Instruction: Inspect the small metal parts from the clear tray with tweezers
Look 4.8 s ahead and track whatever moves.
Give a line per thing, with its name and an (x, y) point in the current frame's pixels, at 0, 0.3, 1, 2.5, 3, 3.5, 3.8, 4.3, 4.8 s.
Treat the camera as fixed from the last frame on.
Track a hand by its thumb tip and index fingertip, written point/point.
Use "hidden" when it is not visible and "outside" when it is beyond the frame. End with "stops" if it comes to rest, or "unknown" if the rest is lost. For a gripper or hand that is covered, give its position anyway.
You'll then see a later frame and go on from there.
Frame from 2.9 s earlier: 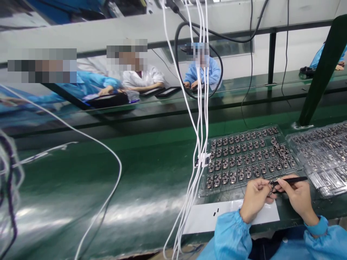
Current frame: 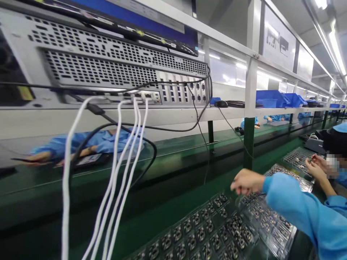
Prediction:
black tweezers: hidden (275, 192) outside outside outside outside outside outside outside
small metal part: hidden hidden hidden hidden hidden (231, 234) (222, 239) outside outside
right hand: (230, 165)/(233, 171) (266, 187)/(269, 204) outside outside outside outside outside outside outside

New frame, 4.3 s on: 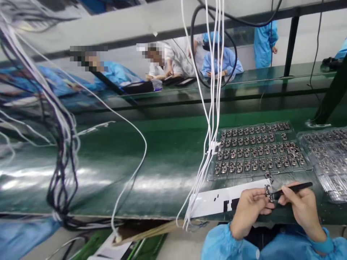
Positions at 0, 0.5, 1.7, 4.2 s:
left hand: (274, 199)/(271, 194) (275, 199)/(270, 195) (272, 200)/(268, 196) (240, 197)/(241, 185)
right hand: (283, 188)/(283, 190) (279, 189)/(280, 192) (281, 194)/(280, 193) (292, 95)/(289, 99)

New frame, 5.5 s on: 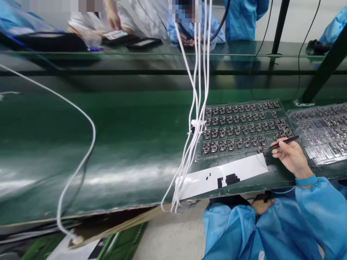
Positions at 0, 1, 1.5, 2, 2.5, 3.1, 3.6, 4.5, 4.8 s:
black tweezers: (282, 143) (295, 192) (291, 157) (305, 157) (334, 163) (345, 170) (312, 165) (247, 165) (247, 165)
small metal part: hidden hidden (284, 168) (282, 165) (282, 161) (288, 160) (279, 164) stops
left hand: (277, 201)/(271, 196) (282, 217)/(285, 223) (264, 153)/(269, 145) (228, 187)/(232, 182) (277, 167)/(280, 161) (284, 158)/(285, 162) (238, 172)/(243, 167) (237, 195)/(240, 184) (236, 194)/(240, 185)
right hand: (281, 143)/(279, 142) (300, 207)/(276, 199) (280, 164)/(282, 163) (303, 159)/(299, 162) (329, 161)/(317, 162) (339, 173)/(332, 166) (300, 170)/(298, 164) (238, 172)/(243, 169) (238, 173)/(243, 170)

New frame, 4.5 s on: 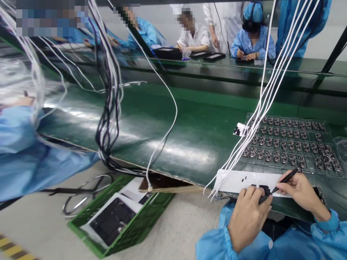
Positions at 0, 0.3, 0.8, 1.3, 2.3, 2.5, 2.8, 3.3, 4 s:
black tweezers: (285, 181) (285, 180) (285, 181) outside outside outside (343, 196) (337, 194) (337, 195)
white sheet with black stickers: (252, 183) (252, 183) (252, 183) (267, 185) (280, 188) stops
small metal part: (320, 194) (320, 194) (320, 194) (320, 194) (310, 166) (312, 182) (312, 190) (312, 192) (312, 196)
left hand: (269, 207)/(274, 197) (268, 206)/(274, 198) (269, 205)/(274, 197) (280, 198)/(283, 196) (316, 173)/(300, 166) (322, 188)/(306, 180) (324, 197)/(310, 189) (322, 197)/(312, 194) (320, 193)/(312, 196)
right hand: (276, 185)/(279, 183) (276, 185)/(280, 184) (275, 185)/(280, 184) outside outside outside (339, 192)/(335, 192) (326, 190)/(324, 191) (326, 190)/(323, 192)

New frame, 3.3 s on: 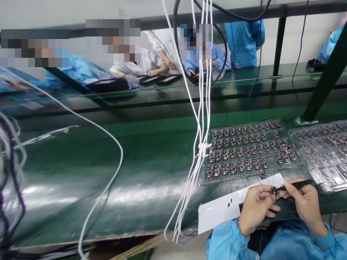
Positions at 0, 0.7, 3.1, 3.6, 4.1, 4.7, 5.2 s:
black tweezers: (294, 186) (294, 187) hidden hidden (317, 196) (266, 190) (265, 189)
white sheet with black stickers: (237, 204) (237, 204) hidden (235, 196) (219, 225) (219, 219) (217, 214)
right hand: (285, 185)/(285, 186) (284, 186)/(284, 188) (258, 87)/(258, 90) (279, 79)/(277, 87) (299, 208)/(292, 201) (256, 197)/(260, 194) (255, 197)/(260, 194)

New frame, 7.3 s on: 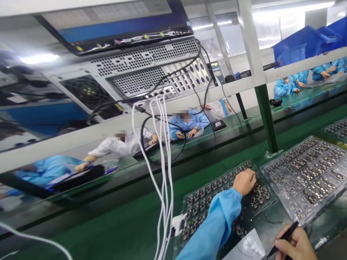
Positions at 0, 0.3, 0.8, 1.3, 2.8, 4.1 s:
black tweezers: (285, 239) (286, 239) (268, 233) (266, 234) (269, 231) outside
small metal part: hidden (227, 184) (248, 253) (250, 255) (251, 258) (234, 253)
left hand: (254, 176)/(256, 178) (229, 184)/(233, 189) outside/(253, 252) (252, 259)/(254, 258) (248, 256)/(251, 242) outside

